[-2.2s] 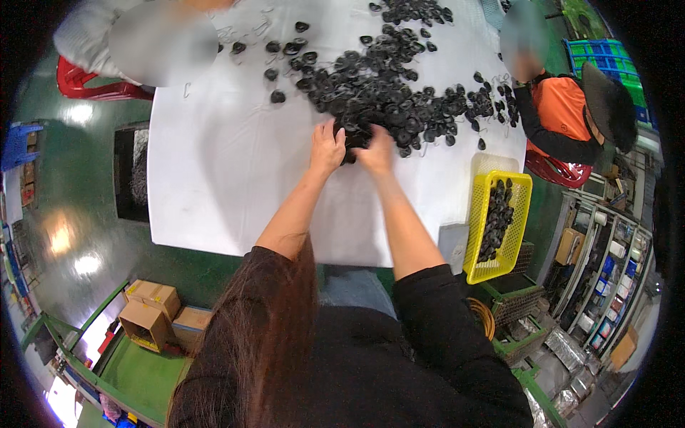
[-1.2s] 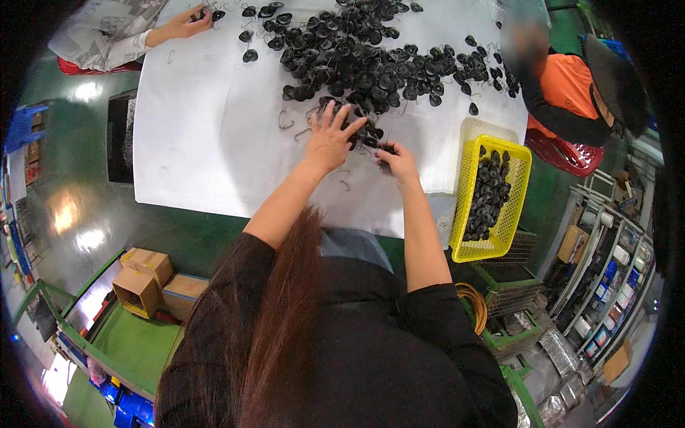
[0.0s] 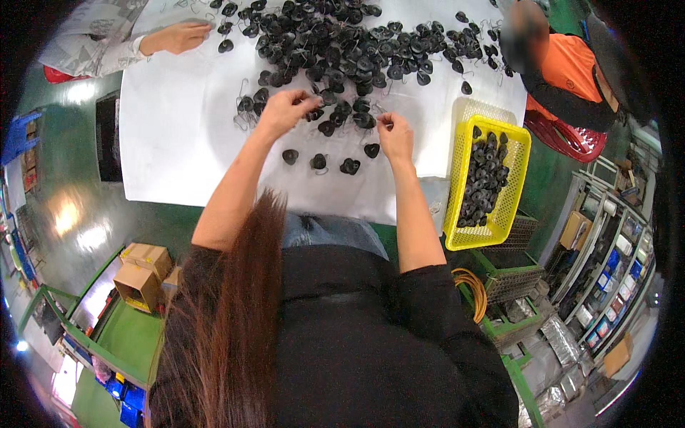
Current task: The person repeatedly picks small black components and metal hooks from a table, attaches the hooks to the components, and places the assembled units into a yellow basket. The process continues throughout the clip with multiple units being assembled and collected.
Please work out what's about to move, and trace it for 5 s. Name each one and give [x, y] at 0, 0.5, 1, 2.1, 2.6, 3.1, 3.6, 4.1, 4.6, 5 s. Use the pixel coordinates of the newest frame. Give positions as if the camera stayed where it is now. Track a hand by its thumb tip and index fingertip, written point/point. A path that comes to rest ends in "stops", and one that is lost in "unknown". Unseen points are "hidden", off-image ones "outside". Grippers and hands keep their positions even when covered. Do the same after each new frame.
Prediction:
small stack of black components: hidden [278, 120] [254, 109] [303, 153] [349, 141] [313, 156] [312, 138] [305, 112] [307, 122] [312, 139]
black teardrop component: hidden hidden hidden hidden hidden hidden hidden [360, 111] [376, 147] [380, 149]
left hand: [320, 107]/[311, 109] [289, 95]/[294, 103] [253, 98]/[258, 110] [308, 139]/[310, 140] [360, 151]/[361, 139] [324, 136]/[326, 146] [326, 130]/[321, 131] [314, 95]/[318, 97] [308, 103]/[318, 103] [314, 121]/[322, 122]
right hand: [375, 127]/[376, 121] [308, 209]/[307, 207] [335, 170]/[334, 164] [380, 140]/[387, 136] [364, 137]/[366, 138] [355, 115]/[360, 108] [393, 115]/[396, 120] [359, 113]/[371, 105] [378, 140]/[379, 135] [381, 149]/[383, 145]

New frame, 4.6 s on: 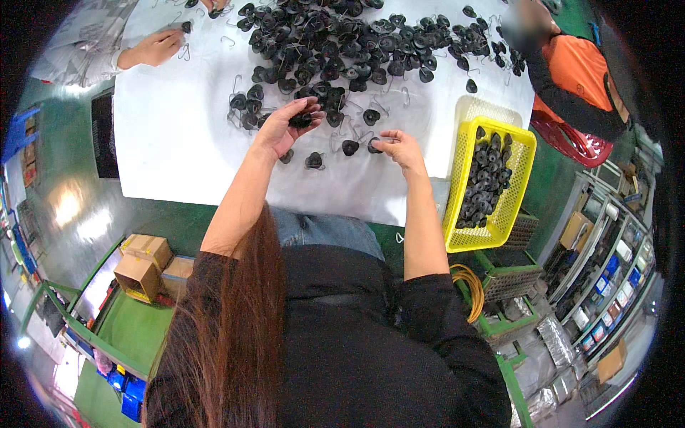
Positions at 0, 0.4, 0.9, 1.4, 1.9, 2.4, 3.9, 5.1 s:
small stack of black components: [302, 120] [307, 137] [321, 154] [319, 159] [325, 160] [315, 137] [276, 153] hidden
black teardrop component: [375, 146] [378, 147] [388, 148] [382, 159] [358, 154] hidden hidden hidden
left hand: [303, 101]/[314, 100] [310, 118]/[318, 119] [326, 136]/[335, 137] [324, 141]/[333, 141] [330, 150]/[335, 145] [319, 131]/[322, 122] [288, 156]/[278, 150] [472, 185]/[465, 168]
right hand: [377, 139]/[378, 132] [379, 147]/[382, 142] [384, 145]/[383, 139] [382, 147]/[379, 148] [343, 151]/[353, 152] [361, 134]/[375, 131] [314, 165]/[324, 156] [478, 192]/[476, 192]

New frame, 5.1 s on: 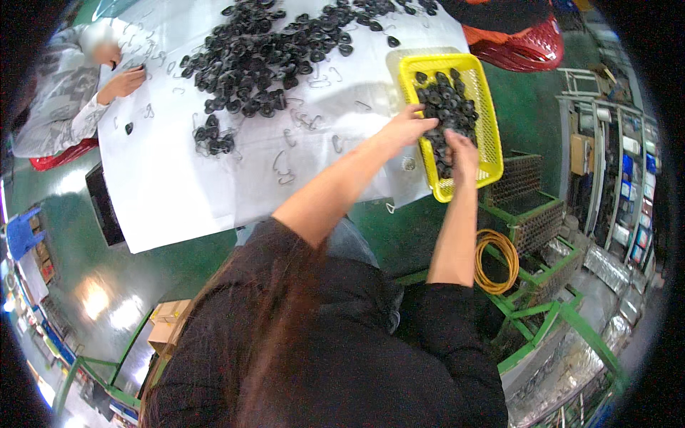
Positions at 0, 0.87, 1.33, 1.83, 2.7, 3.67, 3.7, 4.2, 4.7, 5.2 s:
small stack of black components: hidden hidden hidden hidden hidden hidden hidden hidden [252, 150] [259, 135]
black teardrop component: hidden hidden hidden hidden hidden [234, 147] [233, 146] [226, 144] [217, 144] [198, 144]
left hand: [428, 120]/[419, 111] [259, 129]/[257, 124] [266, 148]/[266, 135] [255, 140]/[281, 138] [238, 144]/[239, 137] [224, 152]/[222, 151] [223, 151]/[223, 149] [216, 147]/[222, 144] [210, 146]/[212, 141] [193, 149]/[195, 144]
right hand: [444, 130]/[446, 134] [274, 87]/[275, 81] [294, 146]/[293, 137] [270, 124]/[273, 115] [323, 118]/[325, 111] [255, 136]/[260, 125] [252, 141]/[254, 126] [232, 149]/[230, 143] [228, 147]/[231, 147] [237, 131]/[245, 131]

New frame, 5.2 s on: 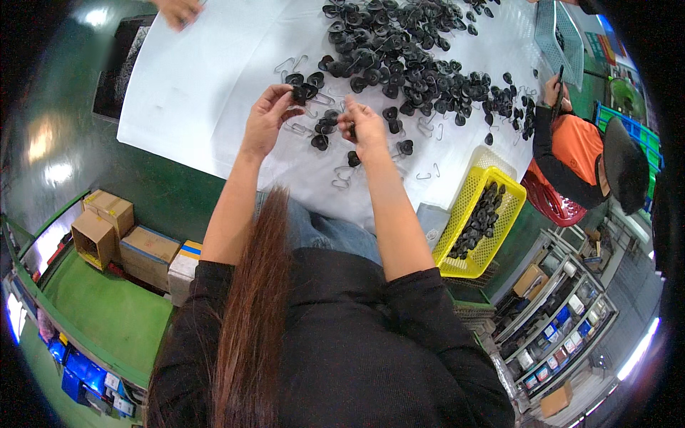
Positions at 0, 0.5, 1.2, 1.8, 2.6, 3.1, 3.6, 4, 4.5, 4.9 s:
small stack of black components: [352, 131] [360, 135] [382, 141] [411, 118] [423, 146] [428, 162] [421, 167] [422, 186] [377, 153] [463, 236]
black teardrop component: [320, 141] [320, 141] [320, 141] [320, 141] [326, 136] [337, 145] [350, 164] hidden hidden hidden
black teardrop component: [353, 158] [353, 158] [353, 158] [353, 158] [353, 158] [353, 158] [353, 158] [351, 151] [334, 151] hidden
left hand: [291, 95]/[296, 92] [323, 121]/[308, 117] [322, 106]/[319, 93] [318, 108]/[310, 117] [317, 140]/[307, 130] [321, 150]/[317, 146] [352, 138]/[344, 146] [355, 160]/[344, 147] [343, 149]/[332, 148] [477, 228]/[476, 204]
right hand: [335, 110]/[340, 114] [343, 130]/[348, 130] [377, 130]/[374, 121] [407, 101]/[406, 101] [389, 125]/[398, 124] [425, 146]/[423, 147] [420, 161]/[417, 158] [427, 177]/[422, 171] [372, 156]/[381, 146] [475, 228]/[473, 228]

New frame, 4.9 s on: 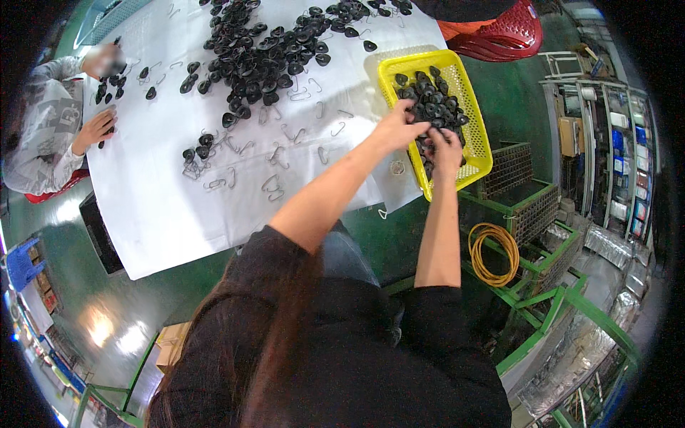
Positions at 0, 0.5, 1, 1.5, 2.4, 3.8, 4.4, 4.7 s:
left hand: [422, 126]/[406, 107] [271, 178]/[257, 158] [266, 188]/[242, 169] [232, 126]/[222, 116] [218, 147]/[219, 137] [254, 113]/[255, 102] [224, 123]/[225, 131] [239, 131]/[228, 134]
right hand: [431, 128]/[435, 129] [318, 101]/[327, 80] [305, 132]/[311, 112] [247, 121]/[244, 107] [233, 141]/[234, 143] [263, 104]/[260, 91] [260, 102]/[269, 102] [253, 116]/[259, 101]

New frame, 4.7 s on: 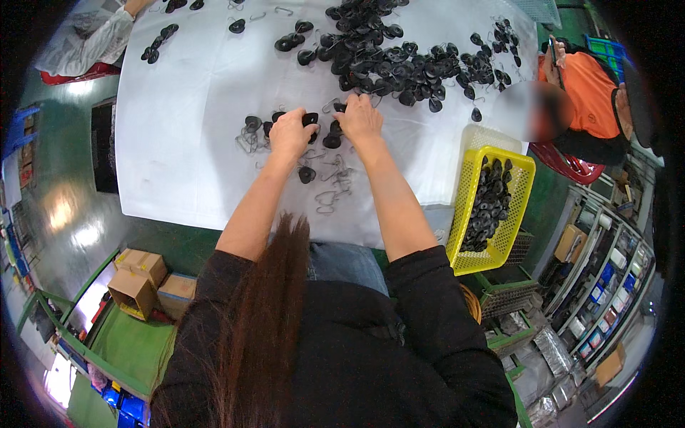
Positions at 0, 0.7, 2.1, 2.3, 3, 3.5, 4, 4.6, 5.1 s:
black teardrop component: [253, 123] [253, 123] [253, 123] [253, 123] [236, 128] [255, 129] [251, 124] [230, 145] hidden
black teardrop component: hidden [281, 117] [281, 117] [281, 117] [281, 117] [304, 119] [339, 121] [366, 147] [353, 153]
left hand: [318, 124]/[304, 119] [307, 137]/[301, 127] [328, 140]/[323, 127] [336, 144]/[332, 129] [239, 116]/[240, 116] [251, 120]/[247, 122] [239, 128]/[237, 132] [232, 124]/[242, 124] [321, 131]/[322, 120]
right hand: [337, 114]/[351, 102] [333, 138]/[343, 127] [338, 156]/[341, 152] [315, 168]/[320, 162] [309, 136]/[310, 140] [311, 119]/[319, 120] [349, 126]/[353, 132] [374, 132]/[364, 132] [373, 116]/[347, 122]

